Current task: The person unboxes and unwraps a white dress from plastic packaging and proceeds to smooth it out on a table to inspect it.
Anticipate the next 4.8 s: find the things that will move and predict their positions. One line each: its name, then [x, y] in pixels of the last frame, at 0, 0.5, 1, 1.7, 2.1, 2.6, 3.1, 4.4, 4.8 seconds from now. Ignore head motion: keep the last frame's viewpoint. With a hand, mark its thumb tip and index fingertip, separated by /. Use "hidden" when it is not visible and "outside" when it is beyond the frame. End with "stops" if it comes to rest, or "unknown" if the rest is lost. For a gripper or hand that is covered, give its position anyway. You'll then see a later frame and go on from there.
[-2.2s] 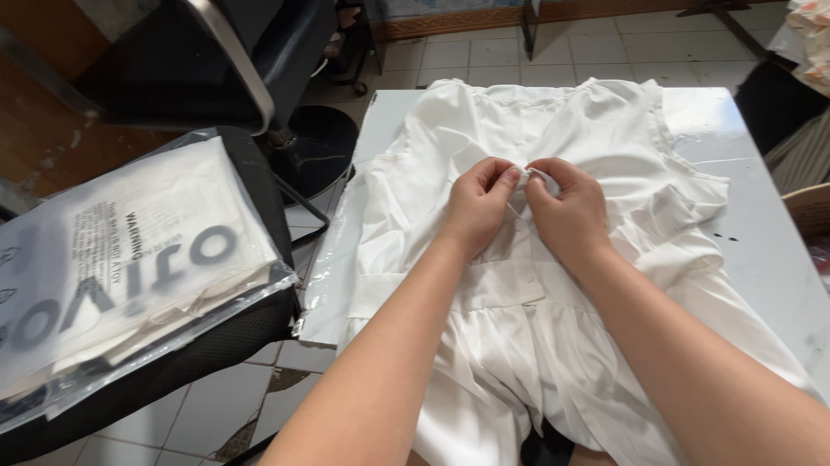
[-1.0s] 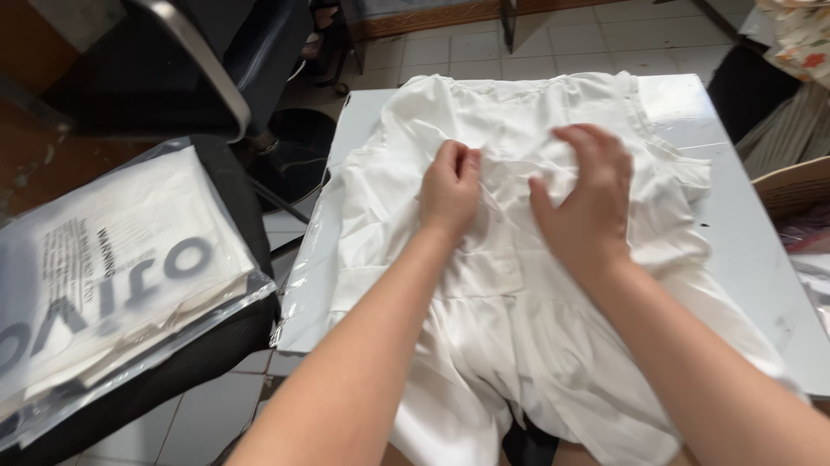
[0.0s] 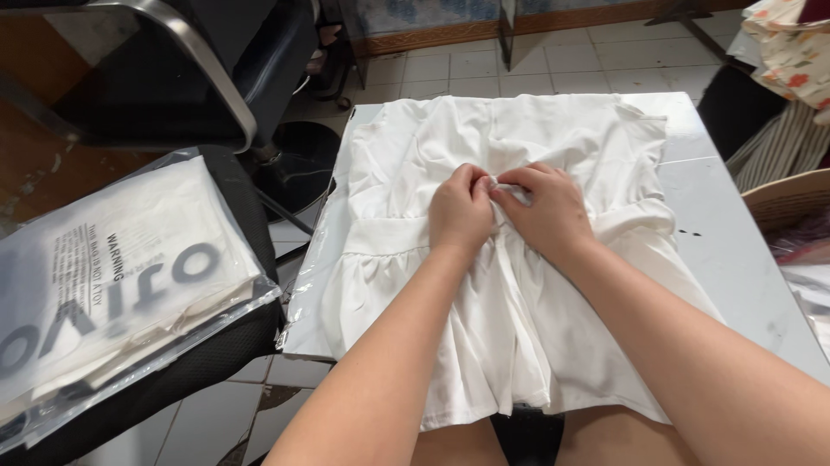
left hand: [481, 178]/[483, 183] [485, 183]/[488, 181] [491, 181]/[500, 185] [489, 172]/[488, 182] [475, 161]/[472, 162] [486, 196]/[480, 200] [473, 185]/[474, 191] [489, 175]/[491, 185] [498, 171]/[499, 182]
right hand: [495, 193]/[501, 183] [510, 184]/[512, 180] [503, 193]/[506, 191] [515, 179]/[518, 181] [505, 214]/[499, 204] [501, 203]/[502, 198] [499, 202]/[493, 196] [501, 190]/[501, 188] [502, 194]/[504, 192]

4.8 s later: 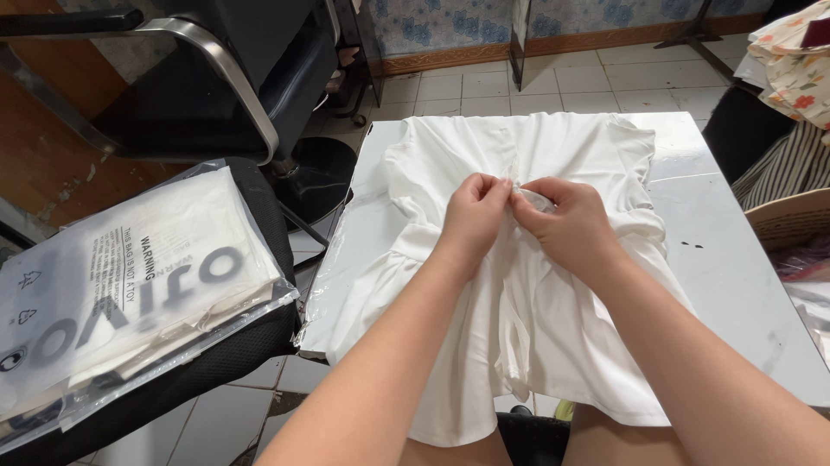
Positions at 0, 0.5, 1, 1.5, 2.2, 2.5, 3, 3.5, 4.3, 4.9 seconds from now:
white dress: [515, 250] [511, 258] [519, 256] [507, 255] [513, 265] [512, 263] [535, 246] [541, 233] [539, 213] [555, 211]
left hand: [508, 181]/[509, 192] [507, 178]/[514, 193] [517, 156]/[518, 175] [362, 179]/[367, 176] [416, 231]/[414, 202] [375, 226]/[371, 186] [432, 216]/[423, 184] [418, 214]/[411, 186] [381, 219]/[387, 189] [378, 191]/[385, 164]
right hand: [512, 202]/[514, 202] [510, 202]/[504, 201] [527, 186]/[513, 189] [637, 151]/[625, 144] [551, 230]/[554, 205] [583, 207]/[588, 177] [575, 197]/[583, 170] [541, 209]/[537, 178] [534, 198]/[517, 165] [515, 249]/[525, 197]

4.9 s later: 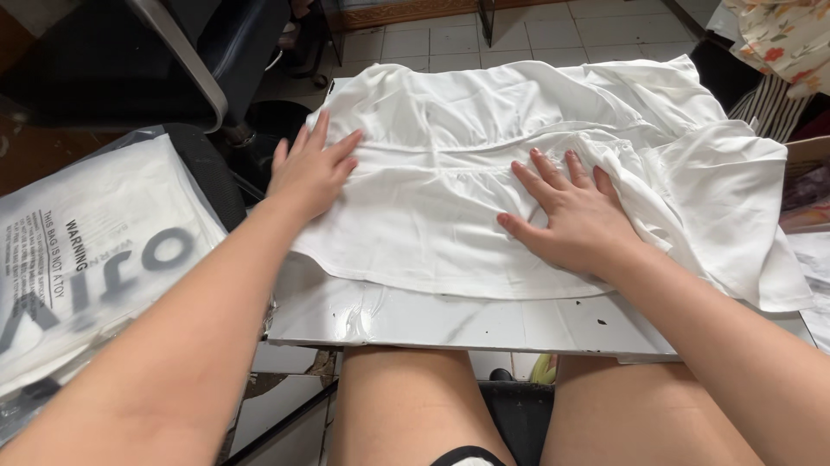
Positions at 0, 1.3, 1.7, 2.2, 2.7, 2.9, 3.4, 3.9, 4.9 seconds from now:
white dress: [545, 175] [553, 181] [528, 170] [521, 163] [532, 167] [542, 167] [552, 174] [567, 174] [557, 176]
left hand: [355, 160]/[361, 130] [420, 192]/[426, 156] [398, 196]/[397, 156] [423, 200]/[398, 157] [412, 221]/[395, 210] [422, 194]/[415, 211] [389, 176]/[380, 146] [385, 139]/[385, 134] [433, 144]/[431, 100]
right hand: [504, 217]/[513, 161] [425, 220]/[425, 195] [477, 204]/[487, 163] [482, 158]/[473, 130] [497, 163]/[489, 133] [469, 151]/[478, 124] [444, 190]/[457, 140] [445, 194]/[457, 135] [451, 184]/[470, 130]

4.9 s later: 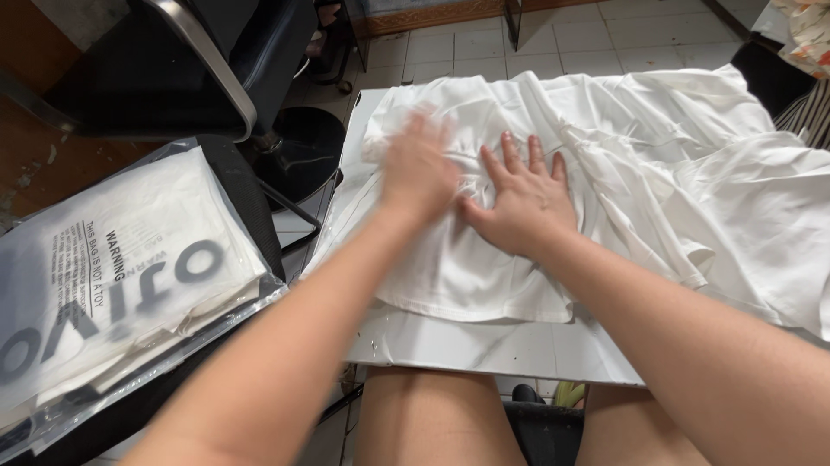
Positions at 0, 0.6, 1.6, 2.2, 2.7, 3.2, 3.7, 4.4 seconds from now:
white dress: [577, 192] [578, 186] [516, 202] [568, 194] [578, 192] [562, 196] [547, 209] [546, 258]
left hand: [449, 157]/[447, 113] [422, 194]/[405, 142] [411, 217]/[350, 185] [441, 145]/[419, 119] [381, 168]/[328, 144] [422, 191]/[374, 159] [413, 223]/[364, 185] [435, 218]/[383, 179]
right hand: [467, 199]/[486, 144] [458, 204]/[482, 144] [394, 179]/[396, 143] [478, 187]/[467, 149] [479, 190]/[474, 150] [471, 191]/[466, 151] [522, 152]/[523, 119] [504, 235]/[527, 193]

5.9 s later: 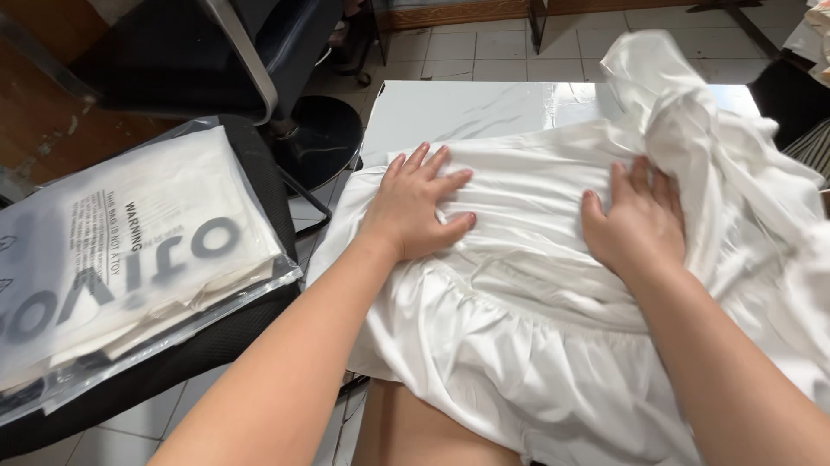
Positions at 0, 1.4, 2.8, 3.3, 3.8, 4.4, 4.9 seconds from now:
left hand: [470, 222]/[468, 176] [455, 257]/[453, 202] [444, 200]/[420, 207] [434, 192]/[425, 151] [507, 131]/[481, 119] [433, 169]/[425, 137] [482, 132]/[469, 98]
right hand: [589, 193]/[623, 156] [577, 153]/[587, 116] [579, 154]/[569, 145] [495, 171]/[500, 136] [588, 191]/[617, 153] [595, 175]/[612, 158] [630, 143]/[636, 136]

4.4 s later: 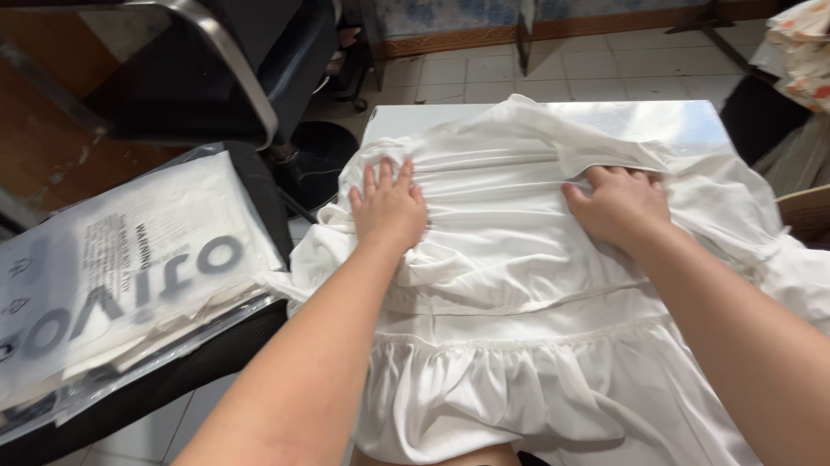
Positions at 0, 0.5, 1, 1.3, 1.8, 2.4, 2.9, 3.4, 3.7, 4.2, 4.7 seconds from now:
white dress: [545, 285] [547, 270] [540, 270] [535, 264] [542, 279] [523, 276] [506, 272] [488, 265] [481, 192] [507, 91] [501, 176]
left hand: [417, 187]/[409, 158] [458, 151]/[445, 121] [435, 92]/[449, 119] [349, 46]/[389, 62] [485, 185]/[472, 189] [408, 113]/[421, 119] [400, 212]/[426, 144] [437, 211]/[431, 191] [408, 64]/[414, 24] [348, 139]/[375, 119] [411, 155]/[402, 157]
right hand: [565, 184]/[581, 169] [594, 154]/[600, 148] [564, 130]/[589, 142] [632, 129]/[637, 125] [590, 226]/[631, 197] [614, 207]/[624, 200] [588, 251]/[629, 180] [540, 228]/[569, 234] [616, 68]/[614, 58] [670, 131]/[673, 121] [552, 254]/[538, 243]

